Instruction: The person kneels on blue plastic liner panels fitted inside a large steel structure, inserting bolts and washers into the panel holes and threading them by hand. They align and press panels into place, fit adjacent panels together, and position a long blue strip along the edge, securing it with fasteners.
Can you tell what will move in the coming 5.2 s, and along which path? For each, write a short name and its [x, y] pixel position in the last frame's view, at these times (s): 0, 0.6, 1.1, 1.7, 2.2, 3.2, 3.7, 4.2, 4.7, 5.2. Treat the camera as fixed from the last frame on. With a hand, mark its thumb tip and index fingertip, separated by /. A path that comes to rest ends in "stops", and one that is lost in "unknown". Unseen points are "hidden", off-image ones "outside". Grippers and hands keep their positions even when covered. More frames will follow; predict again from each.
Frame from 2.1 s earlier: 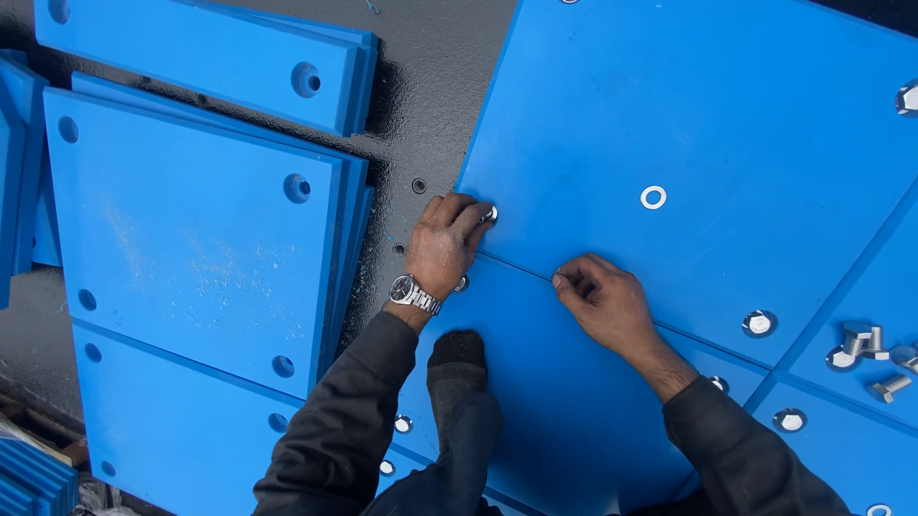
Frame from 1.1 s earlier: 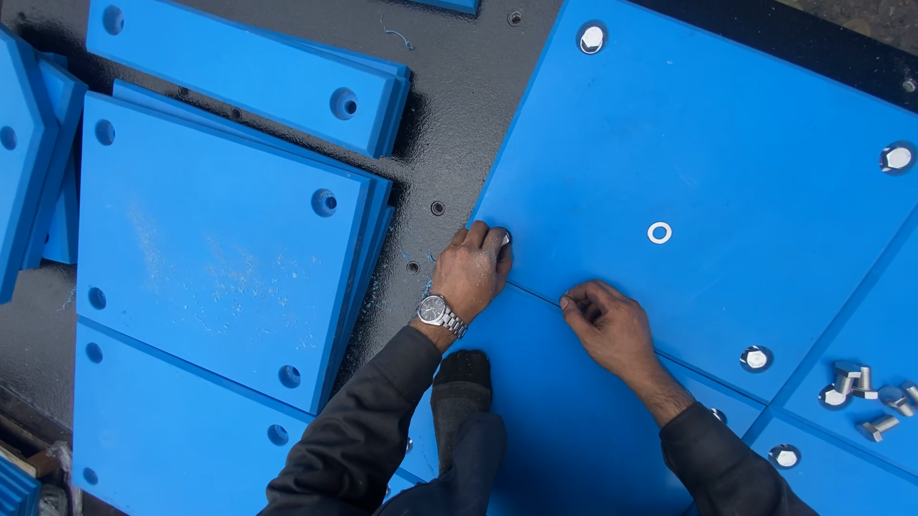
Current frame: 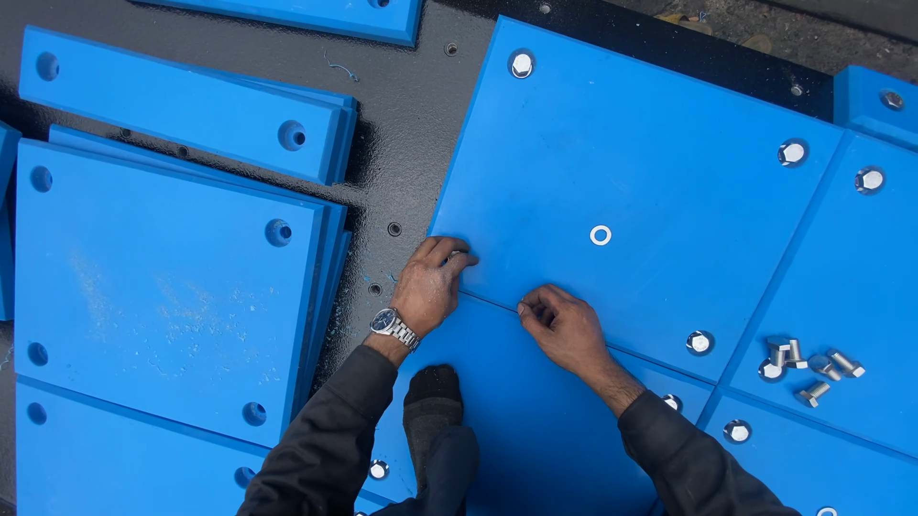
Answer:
steel hex bolt: [455, 254] [461, 260] [467, 264] hidden hidden [513, 227] [513, 227] [513, 227] [513, 227] hidden
long blue plastic strip: [287, 14] [287, 14] [287, 14] [287, 14] [287, 14] [287, 14] [287, 14] outside outside [761, 51]
steel flat washer: hidden hidden hidden outside outside [815, 211] [680, 236] stops
left hand: [457, 269]/[465, 252] [455, 269]/[465, 250] [461, 269]/[467, 255] [448, 265]/[455, 257] [552, 227]/[564, 211] [630, 244]/[648, 194] [593, 177]/[610, 121] [373, 39]/outside [452, 45]/outside [706, 140]/[720, 73]
right hand: [519, 310]/[524, 313] [521, 312]/[525, 314] [521, 316]/[525, 317] [568, 368]/[573, 360] [803, 400]/[847, 359] [779, 241]/[829, 212] [694, 263]/[717, 209] unknown

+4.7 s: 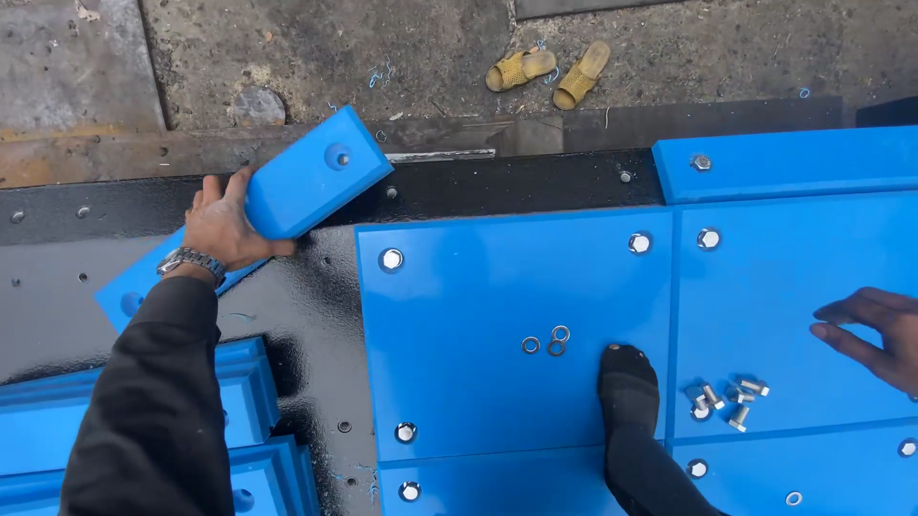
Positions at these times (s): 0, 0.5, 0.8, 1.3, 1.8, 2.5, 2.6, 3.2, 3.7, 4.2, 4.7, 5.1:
long blue plastic strip: [251, 218] [513, 194] [516, 183] [515, 183] [514, 183] [541, 201] [541, 197] [504, 177] [492, 176] [494, 180] stops
steel flat washer: [561, 334] [561, 334] [561, 334] [561, 334] [561, 334] [561, 334] [561, 334] [561, 334] [594, 253] [626, 174] stops
steel hex bolt: [753, 386] [753, 386] [753, 386] [753, 386] [753, 386] [753, 386] [753, 386] [753, 386] [753, 386] [753, 386] [753, 386] [742, 314]
left hand: [290, 255]/[251, 170] [546, 235]/[534, 157] [553, 227]/[539, 151] [563, 222]/[541, 146] [564, 225]/[543, 148] [588, 222]/[563, 144] [589, 221]/[564, 142] [570, 223]/[547, 139] [559, 221]/[538, 137] [555, 223]/[534, 142] stops

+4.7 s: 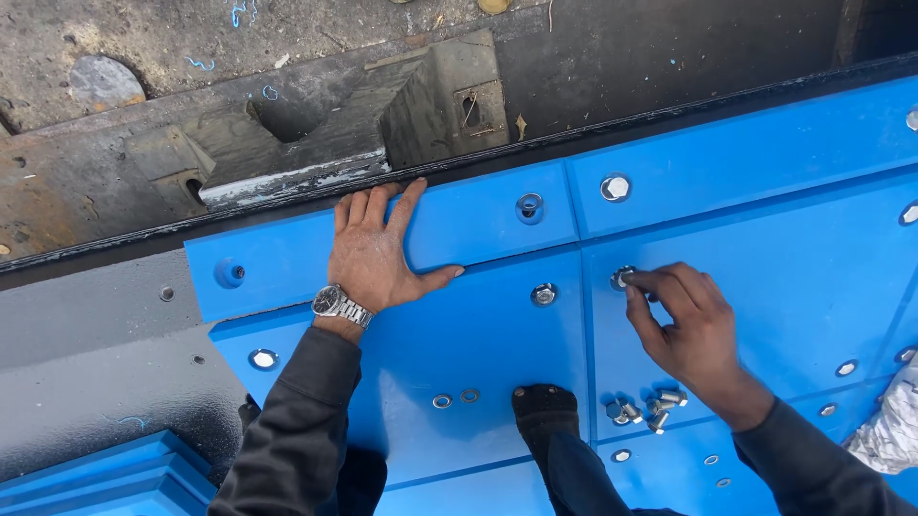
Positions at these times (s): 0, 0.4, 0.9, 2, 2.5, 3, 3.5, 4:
steel hex bolt: [671, 396] [660, 346] [644, 273] [512, 216] [513, 212] stops
right hand: [631, 291]/[628, 281] [659, 421]/[663, 397] [644, 289]/[633, 258] [528, 227]/[512, 202] [508, 210]/[537, 205] [512, 211]/[548, 222] [510, 212]/[542, 209] [516, 221]/[536, 203]

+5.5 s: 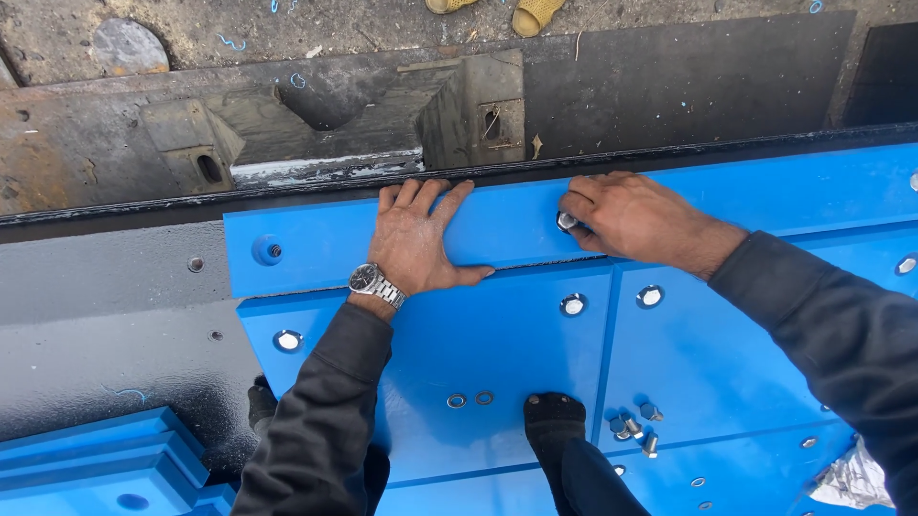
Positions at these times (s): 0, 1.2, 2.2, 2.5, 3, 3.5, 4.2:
long blue plastic strip: [416, 238] [414, 238] [414, 235] [413, 229] [399, 229] [402, 225] [417, 226]
right hand: [575, 244]/[573, 214] [563, 226]/[592, 216] [568, 229]/[593, 217] [559, 229]/[583, 219] [544, 215]/[565, 205] [546, 215]/[556, 212] [626, 247]/[630, 152]

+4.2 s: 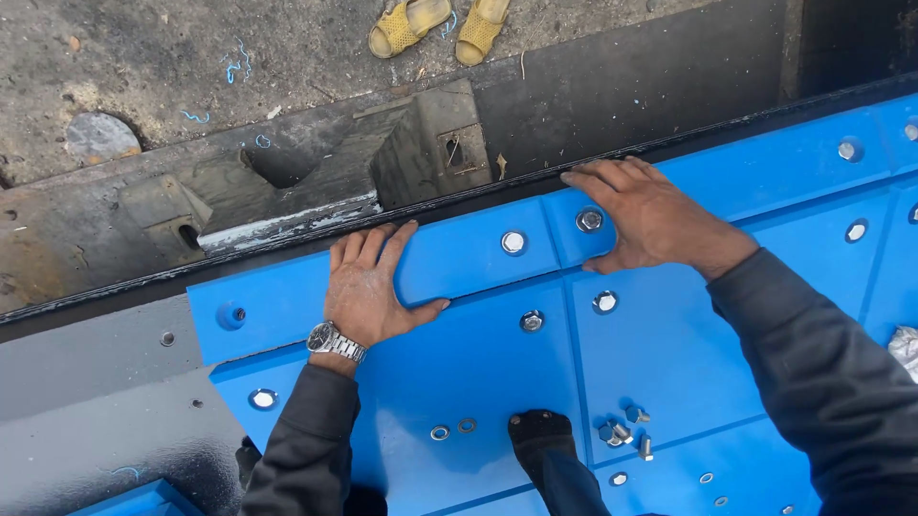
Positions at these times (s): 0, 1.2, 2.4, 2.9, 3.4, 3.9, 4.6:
long blue plastic strip: [373, 280] [421, 270] [434, 284] [396, 292] [396, 292] [387, 292] [331, 282]
left hand: [441, 307]/[409, 223] [465, 306]/[422, 232] [453, 270]/[413, 235] [218, 359]/[184, 281] [241, 376]/[212, 291] [228, 371]/[201, 289] [202, 343]/[170, 276]
right hand: [582, 266]/[567, 175] [586, 290]/[561, 195] [553, 294]/[552, 209] [568, 302]/[562, 222] [556, 288]/[554, 218] [549, 291]/[546, 216] [469, 258]/[479, 202]

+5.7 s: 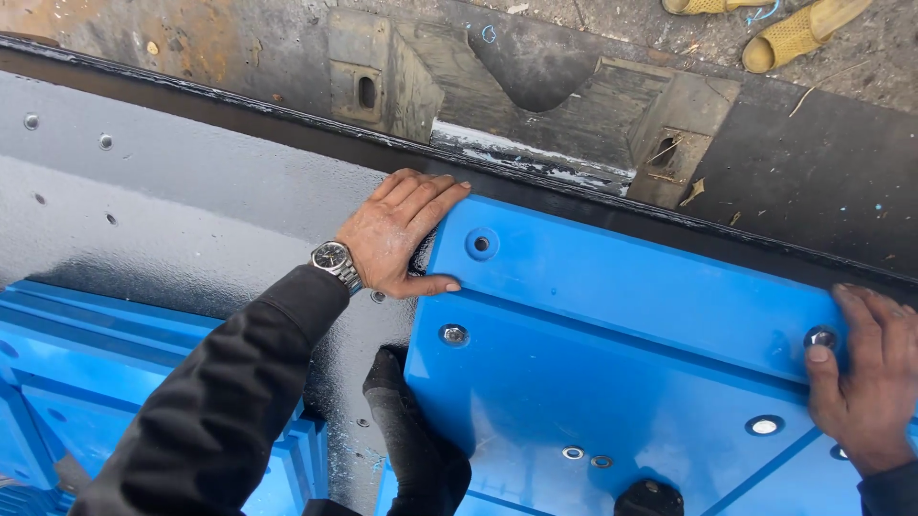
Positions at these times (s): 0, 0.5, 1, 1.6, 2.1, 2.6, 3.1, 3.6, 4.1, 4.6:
long blue plastic strip: [643, 291] [566, 337] [484, 193] [604, 266] [595, 335] [688, 335] [685, 348] stops
steel hex bolt: [819, 340] [819, 340] [819, 340] [819, 340] [819, 340] [806, 334] [783, 308] [766, 308] hidden hidden
left hand: [460, 291]/[463, 184] [450, 153]/[425, 121] [387, 186]/[366, 169] [175, 419]/[162, 410] unknown
right hand: [813, 343]/[849, 303] [790, 353]/[826, 307] [835, 221]/[867, 187] [725, 271]/[758, 243] [712, 323]/[743, 292] [751, 336]/[774, 309] [760, 317]/[759, 289] [764, 301]/[773, 282] [745, 284]/[764, 266] [769, 282]/[792, 262]

